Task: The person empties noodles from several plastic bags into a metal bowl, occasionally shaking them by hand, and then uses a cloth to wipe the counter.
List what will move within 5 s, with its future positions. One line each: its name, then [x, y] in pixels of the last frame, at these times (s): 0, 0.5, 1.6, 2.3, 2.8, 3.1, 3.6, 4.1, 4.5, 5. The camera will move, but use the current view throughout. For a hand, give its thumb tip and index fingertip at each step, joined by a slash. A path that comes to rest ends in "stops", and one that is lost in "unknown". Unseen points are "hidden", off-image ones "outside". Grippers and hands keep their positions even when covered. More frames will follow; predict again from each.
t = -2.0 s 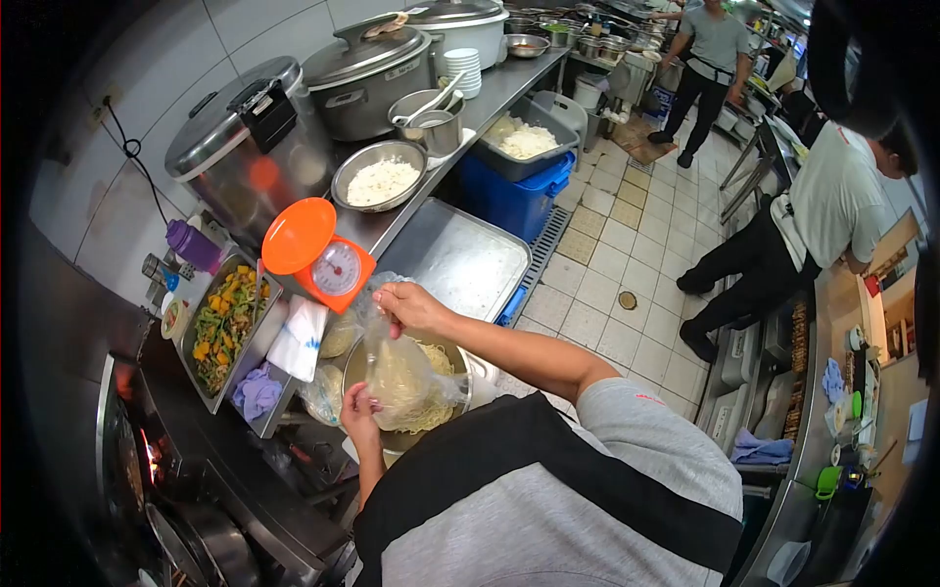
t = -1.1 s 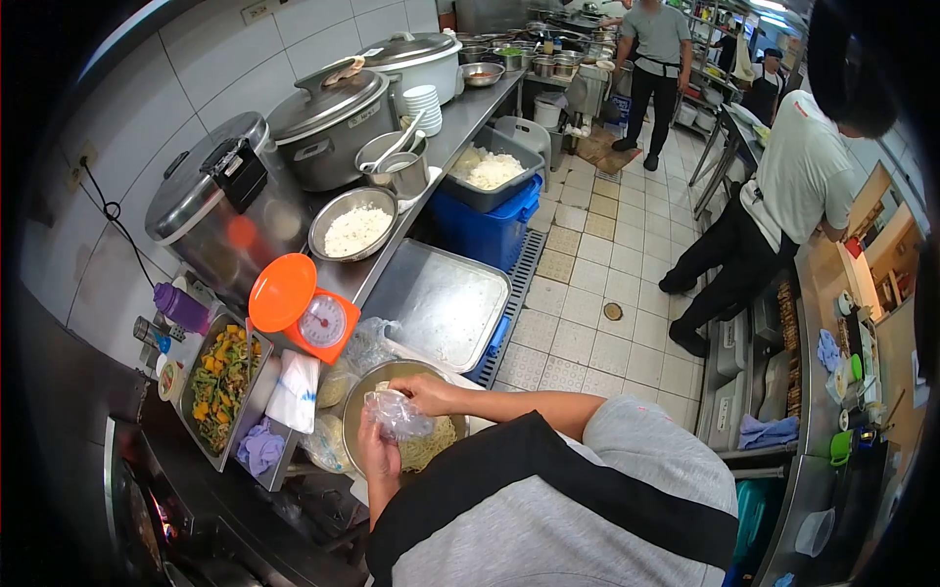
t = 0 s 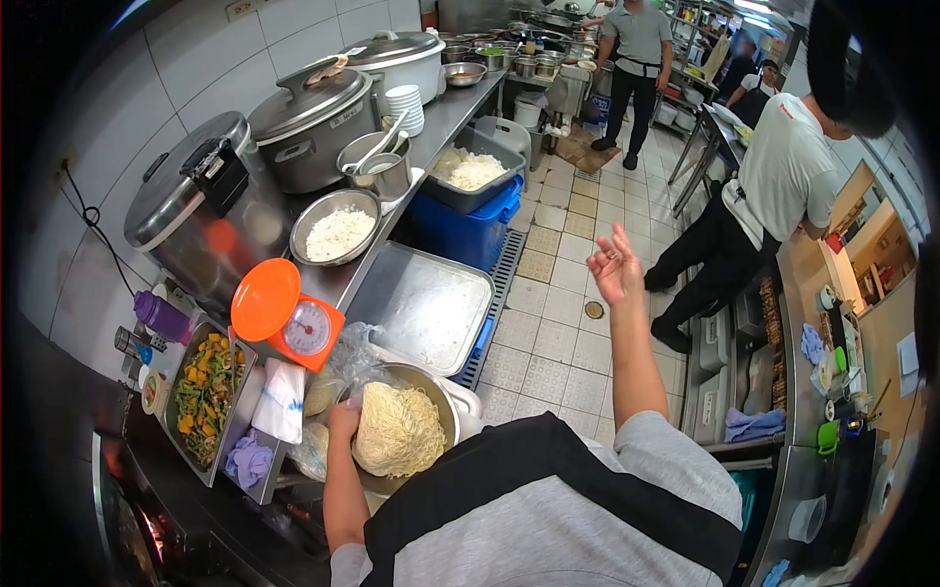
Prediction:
crumpled clear noodle bag: [354, 362] [354, 354] [389, 316] [337, 381] [330, 378] stops
purple cloth: [248, 459] [248, 459] [248, 459] [248, 459] [249, 457] [298, 445] [312, 483] [246, 457] [256, 465] [256, 465]
orange kitchen scale: [291, 317] [291, 317] [291, 317] [291, 317] [291, 317] [291, 317] [291, 317] [291, 317] [279, 297] [284, 293]
stack of white plastic bags with blue stripe: [280, 401] [280, 401] [280, 401] [280, 401] [280, 401] [280, 401] [280, 401] [280, 401] [280, 401] [300, 384]
left hand: [358, 404]/[355, 402] [358, 416]/[365, 417] [379, 499]/[350, 502] [393, 494]/[378, 503] [259, 448]/[241, 449] [285, 464]/[279, 452] [281, 502]/[287, 484] [245, 466]/[232, 466] [286, 434]/[271, 438] [332, 405]/[318, 401]
right hand: [616, 239]/[615, 224] [587, 260]/[583, 247] [394, 310]/[397, 306] [350, 370]/[343, 362] [355, 353]/[352, 356] [284, 435]/[279, 439] [322, 509]/[333, 502] [305, 388]/[291, 385] [305, 344]/[286, 339] [310, 372]/[295, 351]

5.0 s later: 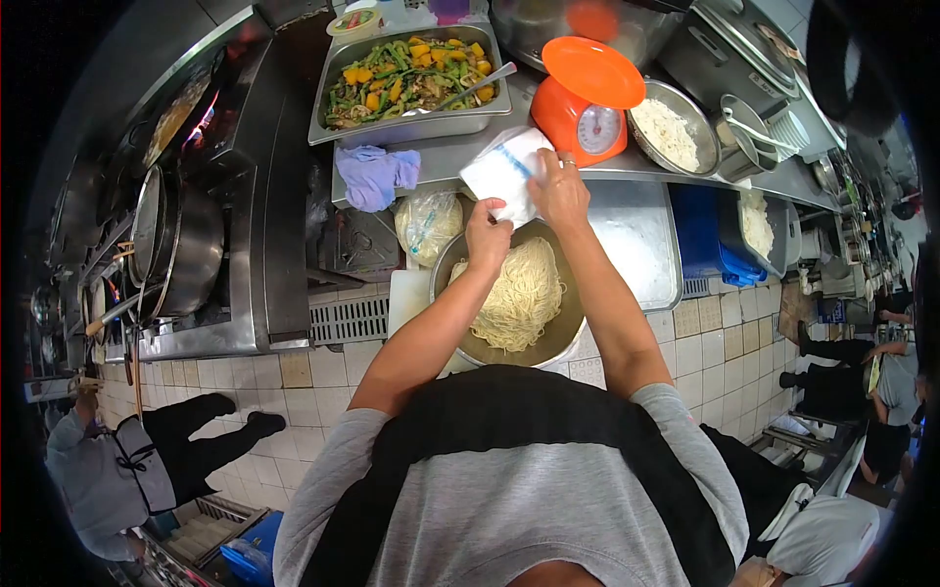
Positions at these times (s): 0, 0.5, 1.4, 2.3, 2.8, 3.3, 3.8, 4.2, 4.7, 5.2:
stack of white plastic bags with blue stripe: [507, 175] [522, 171] [505, 169] [512, 168] [514, 160] [503, 152] stops
thin clear plastic bag with blue stripe: hidden hidden hidden [565, 135] [631, 151] [568, 259] [492, 292] [458, 269] [426, 301] [450, 319]
left hand: [508, 223]/[501, 205] [524, 229]/[509, 212] [506, 187]/[509, 175] [510, 192]/[512, 168] [499, 169]/[499, 161] [501, 183]/[461, 138] [492, 243]/[489, 229] [487, 305]/[488, 301] [397, 336]/[394, 307] [425, 336]/[430, 322]
right hand: [533, 184]/[545, 155] [544, 173]/[540, 170] [552, 171]/[565, 167] [575, 152]/[583, 150] [696, 165]/[702, 165] [628, 194]/[625, 195] [537, 281]/[538, 276] [493, 324]/[503, 319] [585, 133]/[623, 95] [586, 134]/[624, 111]

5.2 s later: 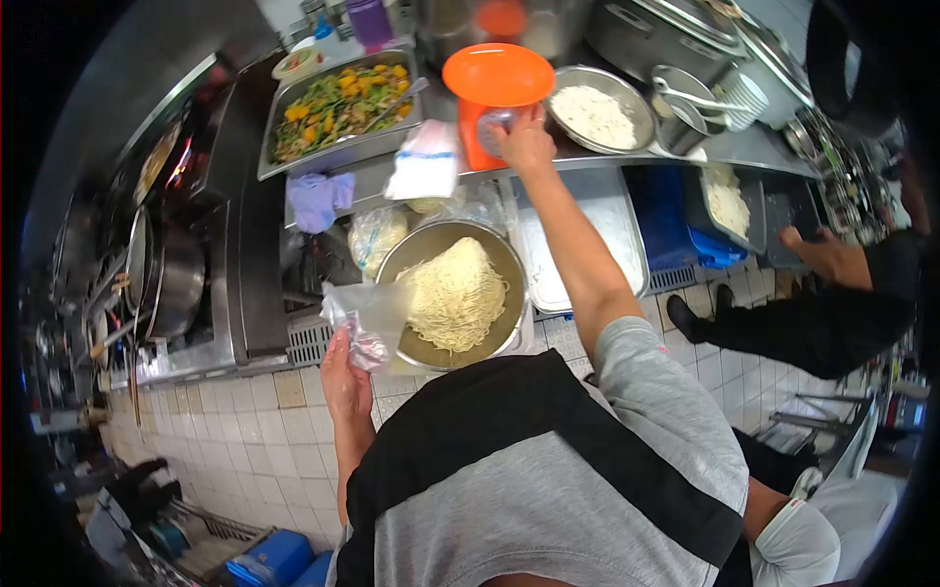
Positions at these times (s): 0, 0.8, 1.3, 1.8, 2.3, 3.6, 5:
thin clear plastic bag with blue stripe: [367, 318] [479, 283] [477, 291] [460, 281] [464, 327] [475, 284] [417, 290]
left hand: [344, 334]/[351, 322] [453, 302]/[455, 290] [458, 307]/[459, 304] [486, 314]/[478, 309] [436, 327]/[440, 316] [400, 349]/[376, 336] [427, 357]/[428, 344]
right hand: [492, 131]/[531, 100] [497, 301]/[500, 289] [493, 322]/[491, 310] [480, 314]/[473, 298] [494, 326]/[489, 313] [459, 293]/[426, 274] [406, 315]/[405, 290]

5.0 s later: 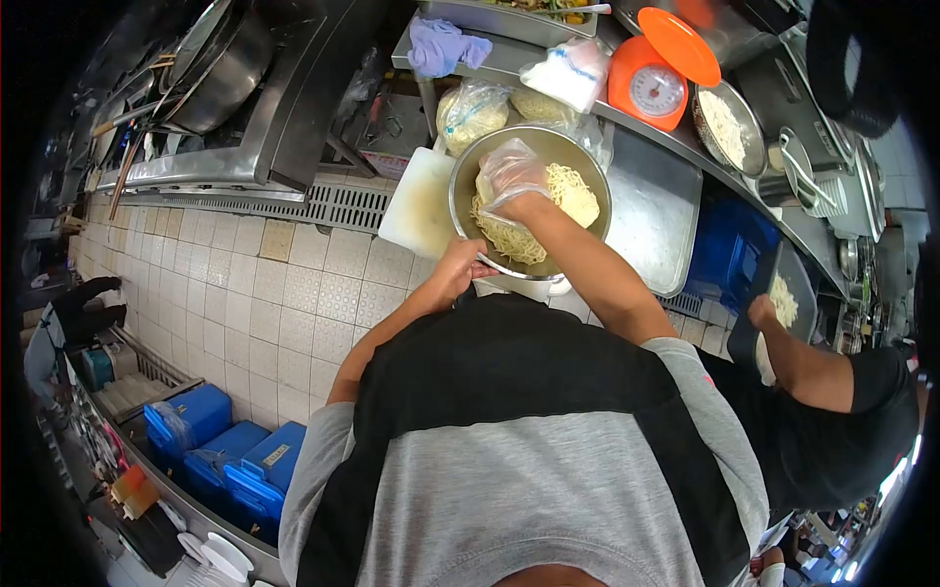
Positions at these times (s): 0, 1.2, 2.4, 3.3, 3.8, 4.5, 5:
large mound of yellow noodles: [538, 208] [516, 216] [496, 203] [508, 192] [498, 193] [499, 199] [515, 189]
large metal mixing bowl: [530, 203] [523, 205] [507, 198] [510, 190] stops
thin clear plastic bag with blue stripe: [513, 176] [576, 157] [567, 195] [591, 161] [570, 187] [584, 158] [616, 139]
left hand: [488, 247]/[490, 236] [484, 241]/[482, 227] [472, 242]/[467, 228] [475, 236]/[474, 222] stops
right hand: [488, 194]/[499, 171] [546, 164]/[543, 148] [537, 207]/[524, 171] [557, 161]/[559, 144] [549, 189]/[548, 166] [558, 159]/[560, 135] [589, 138]/[585, 119]

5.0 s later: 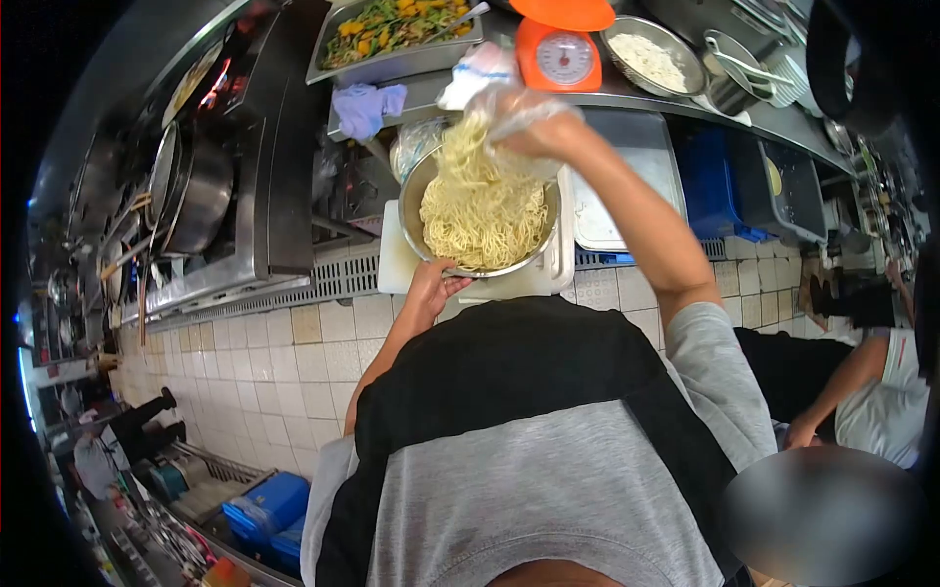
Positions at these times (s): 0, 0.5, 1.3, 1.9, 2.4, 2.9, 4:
large mound of yellow noodles: [482, 205] [468, 214] [452, 216] [468, 213] [454, 216] [464, 216] [481, 224]
thin clear plastic bag with blue stripe: [520, 122] [571, 26] [544, 50] [511, 196] [535, 96] [515, 176] outside
left hand: [453, 263]/[453, 250] [452, 262]/[452, 251] [452, 261]/[451, 250] [454, 264]/[451, 250] [453, 262]/[448, 249] [454, 263]/[449, 248] [466, 197]/[402, 151]
right hand: [493, 134]/[486, 118] [516, 24]/[513, 14] [494, 51]/[495, 44] [494, 205]/[483, 165] [487, 116]/[497, 121] [498, 191]/[483, 165] outside

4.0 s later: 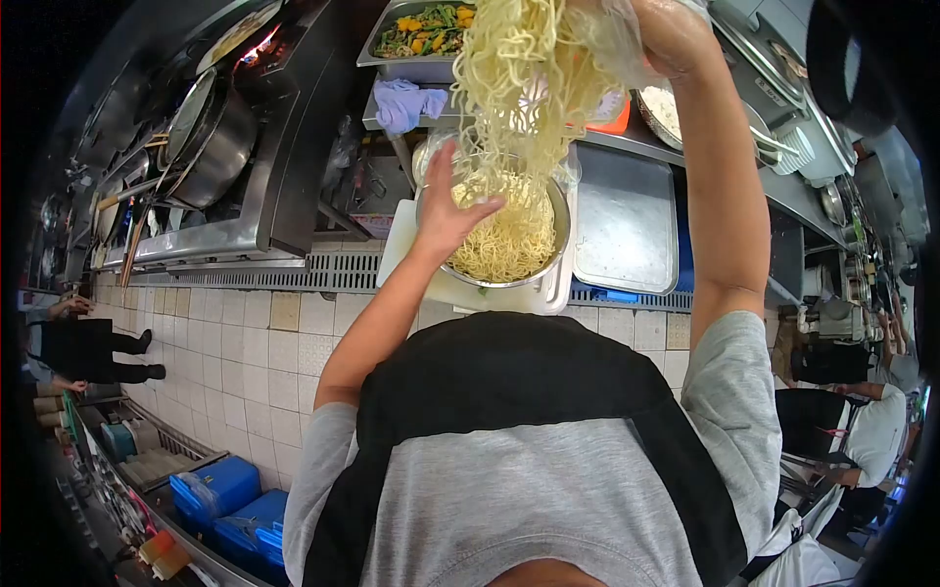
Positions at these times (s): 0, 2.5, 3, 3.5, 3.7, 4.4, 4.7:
thin clear plastic bag with blue stripe: [640, 32] hidden hidden outside [654, 5] [632, 36] [642, 34]
handful of yellow noodles: [526, 66] hidden hidden outside [626, 4] [610, 44] [616, 43]
left hand: [499, 204]/[447, 148] [519, 195]/[505, 201] [485, 235]/[477, 210] [550, 195]/[537, 179] [560, 193]/[546, 179] [550, 219]/[535, 205] [540, 229]/[526, 213]

